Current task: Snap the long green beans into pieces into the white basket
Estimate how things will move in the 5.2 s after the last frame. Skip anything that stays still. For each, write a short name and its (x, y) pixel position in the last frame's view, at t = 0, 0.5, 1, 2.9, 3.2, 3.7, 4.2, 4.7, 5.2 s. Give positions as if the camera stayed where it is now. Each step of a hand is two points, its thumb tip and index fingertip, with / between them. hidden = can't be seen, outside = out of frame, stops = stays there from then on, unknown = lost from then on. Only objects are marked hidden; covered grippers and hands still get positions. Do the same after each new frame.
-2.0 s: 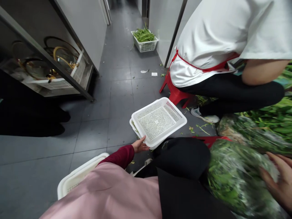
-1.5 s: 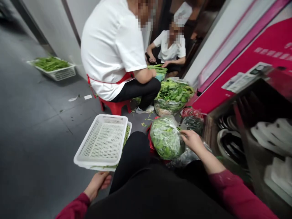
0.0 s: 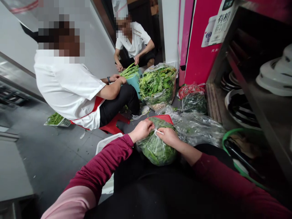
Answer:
clear plastic bag of green beans: (157, 143) (160, 142) (161, 139) (152, 151) (152, 151) (152, 151) (152, 151) (152, 151) (156, 145)
black-handled scissors: hidden hidden hidden hidden hidden (150, 154) (135, 187) (131, 167) (130, 159)
left hand: (154, 127)/(154, 129) (158, 131)/(162, 126) (151, 128)/(153, 123) unknown
right hand: (158, 133)/(157, 134) (160, 132)/(159, 133) (222, 141)/(217, 136) unknown

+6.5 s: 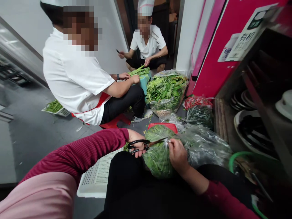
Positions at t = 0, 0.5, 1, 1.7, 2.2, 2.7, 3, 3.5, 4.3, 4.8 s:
clear plastic bag of green beans: (161, 152) (162, 149) (162, 150) (162, 154) (162, 150) (162, 149) (164, 150) (167, 152) stops
black-handled scissors: (146, 145) (154, 135) (154, 137) (152, 139) (153, 138) (153, 138) (150, 146) (158, 150) (160, 149) (157, 145)
small white tape tie: (167, 142) (166, 141) (165, 141) hidden hidden hidden hidden (164, 138) (169, 135) (173, 133)
left hand: (140, 151)/(144, 155) (149, 137)/(150, 139) (151, 138)/(150, 139) (148, 140)/(147, 141) (151, 140)/(152, 138) (150, 139)/(151, 139) (152, 149)/(153, 151) (158, 161)/(162, 158) (165, 161)/(165, 158) (159, 157)/(163, 152)
right hand: (170, 143)/(168, 142) (168, 147)/(164, 145) (168, 146)/(165, 145) (169, 146)/(166, 144) (166, 141)/(162, 142) (164, 140)/(161, 142) (165, 139)/(163, 140) (162, 138)/(163, 139) (165, 138)/(162, 141) (173, 133)/(170, 133)

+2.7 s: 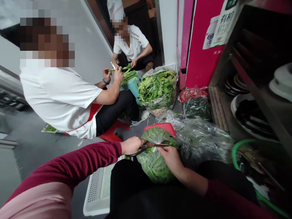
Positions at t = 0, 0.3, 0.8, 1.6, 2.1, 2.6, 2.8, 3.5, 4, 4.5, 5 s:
clear plastic bag of green beans: (158, 155) (162, 156) (164, 155) (163, 154) (164, 153) (161, 153) (161, 153) (159, 149) (157, 149) stops
black-handled scissors: (146, 147) (143, 157) (150, 161) (153, 159) (147, 157) (154, 186) (158, 189) (159, 202) (170, 166) (171, 163) (170, 160)
small white tape tie: hidden hidden (157, 144) (162, 140) (166, 138) (169, 135) (168, 136) (169, 140) hidden hidden hidden
left hand: (143, 148)/(145, 148) (144, 160)/(147, 162) (151, 174)/(156, 169) (160, 171)/(159, 168) (151, 170)/(155, 163) (151, 210)/(168, 200) (155, 212)/(173, 202) outside (173, 180)/(183, 169) (175, 177)/(183, 164) (176, 174)/(183, 164)
right hand: (158, 146)/(155, 148) (158, 145)/(157, 147) (156, 144)/(157, 145) (158, 145)/(156, 147) (165, 137)/(162, 138) (169, 136)/(168, 135) (169, 138)/(167, 137) (172, 139)/(170, 138) (167, 136)/(165, 137) stops

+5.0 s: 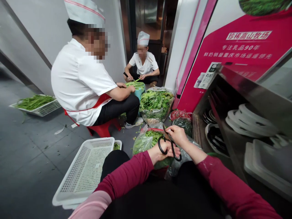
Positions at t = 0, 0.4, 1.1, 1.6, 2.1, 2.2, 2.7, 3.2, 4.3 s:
black-handled scissors: (168, 143) (168, 141) (168, 136) (168, 142) (168, 134) (168, 135) (165, 143) (190, 151) hidden
small white tape tie: hidden hidden (170, 123) (171, 122) (178, 109) (191, 103) hidden hidden hidden
left hand: (171, 151)/(176, 146) (170, 147)/(176, 143) (170, 144)/(176, 140) (169, 149)/(177, 144) (172, 139)/(176, 135) (171, 140)/(175, 137) (170, 152)/(170, 149) (192, 157)/(190, 157) outside
right hand: (169, 129)/(166, 130) (170, 126)/(167, 126) (172, 119)/(171, 120) (172, 118)/(172, 119) (181, 106)/(179, 106) (191, 103)/(190, 103) (194, 153)/(192, 149) (194, 149)/(185, 148) unknown

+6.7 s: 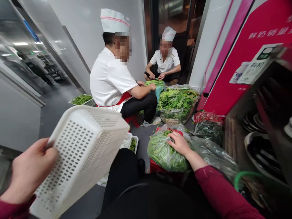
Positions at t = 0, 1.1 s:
clear plastic bag of green beans: (169, 149) (227, 113)
right hand: (168, 141)/(168, 139) (252, 79)/(249, 89)

